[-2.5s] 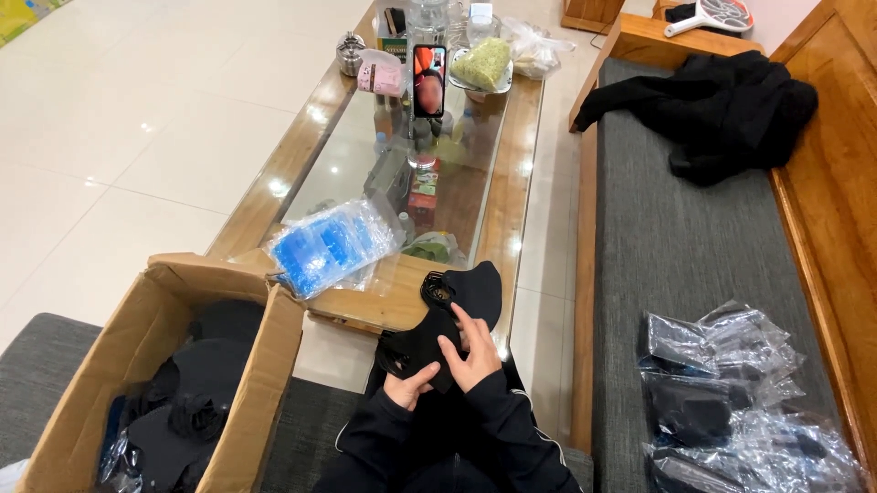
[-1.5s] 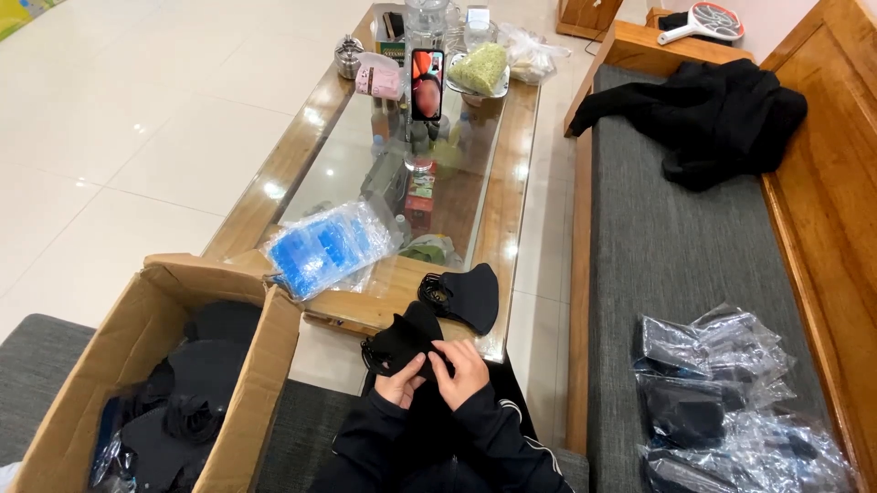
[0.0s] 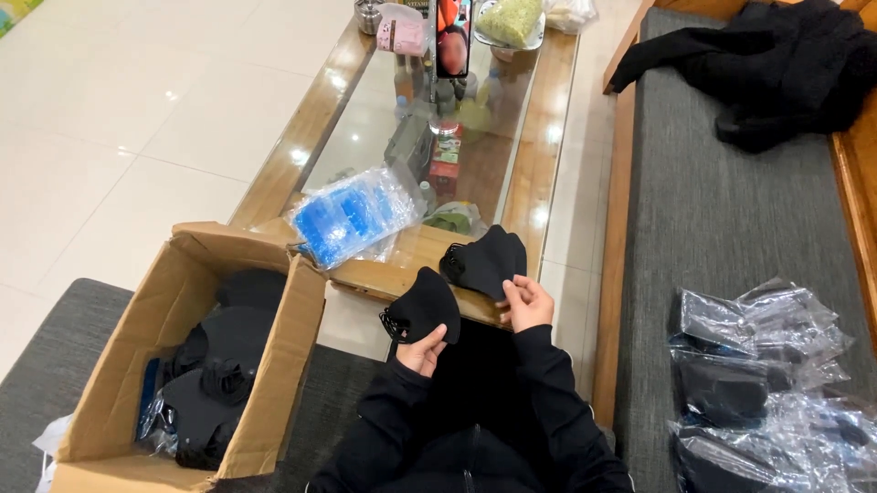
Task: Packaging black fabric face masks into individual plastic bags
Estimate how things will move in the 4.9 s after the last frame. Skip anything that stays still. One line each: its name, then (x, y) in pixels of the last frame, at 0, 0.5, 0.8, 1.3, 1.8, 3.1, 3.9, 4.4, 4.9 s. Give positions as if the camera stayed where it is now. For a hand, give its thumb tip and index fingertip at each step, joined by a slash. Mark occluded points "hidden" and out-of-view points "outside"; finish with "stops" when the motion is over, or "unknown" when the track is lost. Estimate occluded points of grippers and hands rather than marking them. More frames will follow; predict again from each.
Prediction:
black fabric face mask: hidden hidden hidden hidden hidden (426, 318) (428, 316) (481, 262) (494, 263)
right hand: (506, 284)/(509, 280) (516, 283)/(523, 276) (511, 284)/(529, 269) (496, 288)/(499, 275) (461, 321)/(469, 291) (458, 324)/(459, 315) (469, 317)/(466, 310) (499, 287)/(505, 282) (518, 279)/(524, 271)

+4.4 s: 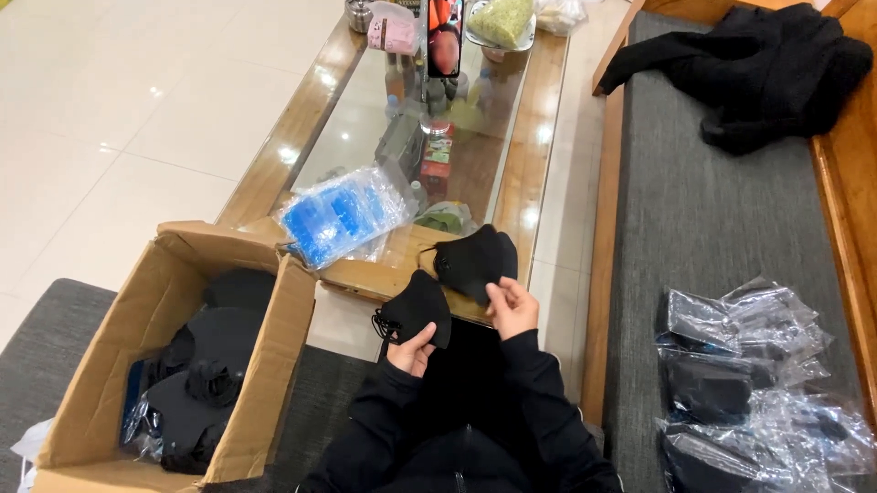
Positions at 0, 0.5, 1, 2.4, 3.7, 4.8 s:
stack of black face masks: (414, 311) (417, 311) (421, 311) (431, 320) (422, 318) (425, 315)
black fabric face mask: hidden hidden hidden hidden (456, 277) (484, 265)
right hand: (490, 287)/(495, 281) (508, 278)/(514, 271) (508, 281)/(521, 263) (459, 303)/(468, 277) (478, 289)/(482, 285) (501, 274)/(520, 255)

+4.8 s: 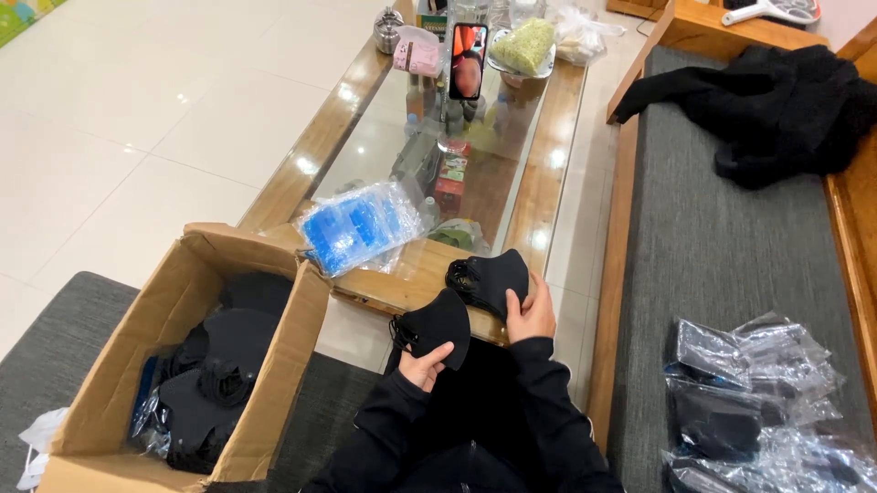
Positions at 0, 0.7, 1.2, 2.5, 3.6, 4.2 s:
black fabric face mask: hidden hidden hidden (433, 331) (435, 330) (451, 314)
left hand: (455, 342)/(438, 323) (463, 339)/(453, 325) (462, 350)/(456, 329) (457, 348)/(451, 329) stops
right hand: (512, 290)/(532, 273) (463, 336)/(474, 307) (473, 325)/(472, 301) (464, 346)/(471, 335) (470, 348)/(473, 339) (475, 330)/(476, 322)

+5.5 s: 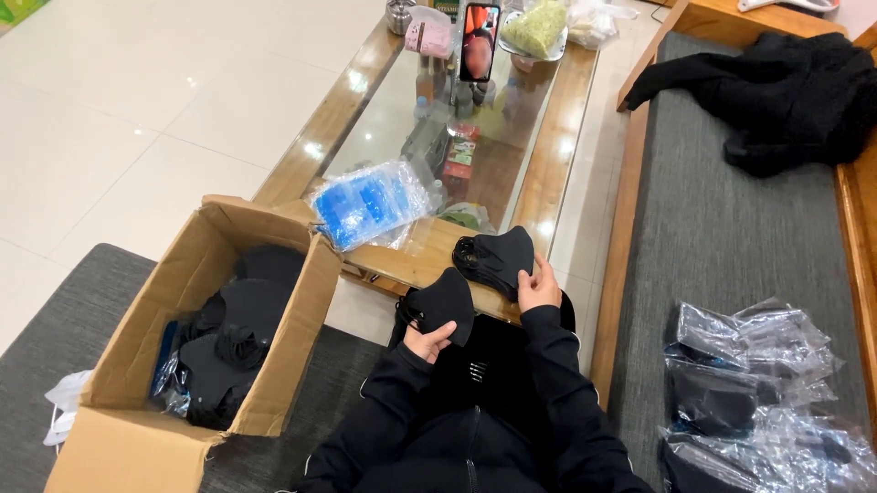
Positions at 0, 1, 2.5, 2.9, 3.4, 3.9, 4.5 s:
black fabric face mask: hidden hidden hidden (438, 304) (445, 303) (500, 246) (500, 256)
left hand: (458, 321)/(447, 305) (464, 325)/(454, 304) (477, 322)/(466, 313) (465, 315)/(454, 307) (468, 322)/(458, 308) (464, 315)/(450, 305) (459, 319)/(447, 301)
right hand: (524, 271)/(538, 256) (516, 275)/(535, 259) (477, 296)/(476, 286) (465, 317)/(469, 307) (476, 305)/(476, 298) (518, 262)/(519, 262) (516, 268)/(535, 256)

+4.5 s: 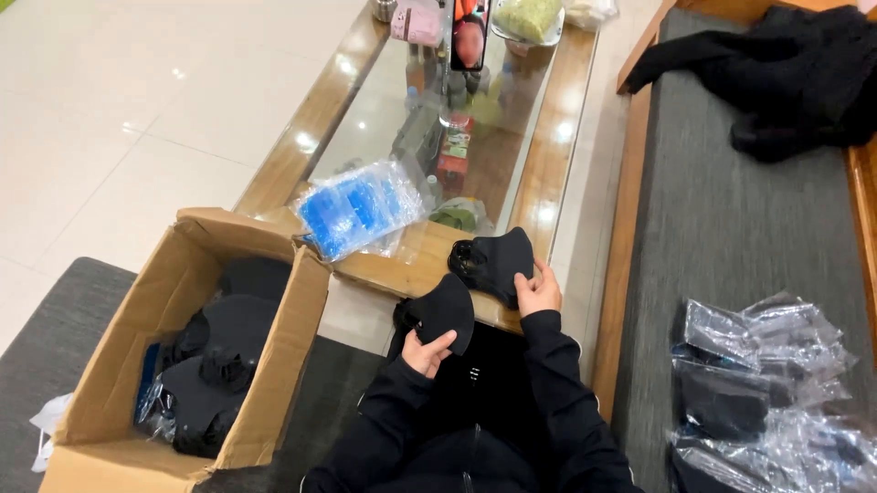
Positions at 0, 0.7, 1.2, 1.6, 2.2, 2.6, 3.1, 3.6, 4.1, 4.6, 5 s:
stack of black face masks: (441, 312) (448, 319) (450, 331) (445, 324) (440, 311) (440, 307) (437, 314) (439, 314) (440, 316) stops
black fabric face mask: hidden hidden hidden hidden (437, 320) (432, 326) (499, 259) (502, 265) stops
left hand: (459, 332)/(446, 312) (464, 340)/(456, 329) (471, 339)/(464, 333) (467, 335)/(458, 330) (463, 336)/(450, 322) (461, 337)/(449, 322) (454, 333)/(441, 318) (456, 332)/(443, 320) (457, 336)/(444, 320) (461, 334)/(448, 319) (468, 338)/(457, 326)
right hand: (517, 275)/(536, 262) (467, 327)/(483, 292) (474, 324)/(479, 293) (466, 329)/(468, 320) (463, 335)/(468, 327) (466, 329)/(463, 322) (518, 277)/(524, 272) (526, 280)/(540, 268) (503, 278)/(515, 253) (501, 282)/(520, 253) (465, 323)/(474, 292)

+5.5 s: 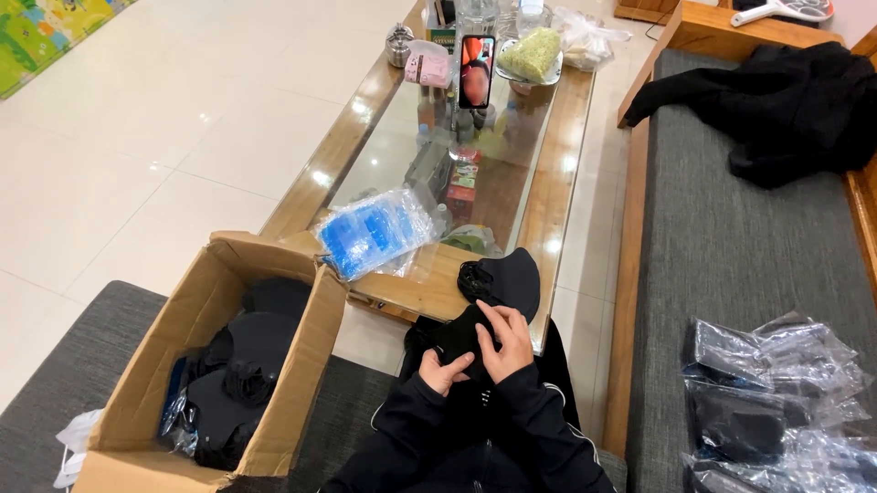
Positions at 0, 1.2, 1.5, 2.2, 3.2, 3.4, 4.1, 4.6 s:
black fabric face mask: hidden (444, 336) (504, 267) (507, 283) stops
black fabric face mask: hidden hidden hidden hidden hidden hidden (436, 331) (463, 308)
left hand: (480, 350)/(472, 344) (468, 348)/(448, 336) (466, 346)/(450, 333) (465, 349)/(450, 333) (464, 350)/(460, 333) (467, 353)/(466, 338) (463, 351)/(460, 336) (467, 349)/(455, 335)
right hand: (480, 324)/(478, 301) (476, 332)/(477, 323) (517, 286)/(519, 282) (513, 288)/(531, 257) (468, 331)/(476, 299) (471, 334)/(478, 303) (469, 347)/(468, 336) (485, 321)/(493, 310)

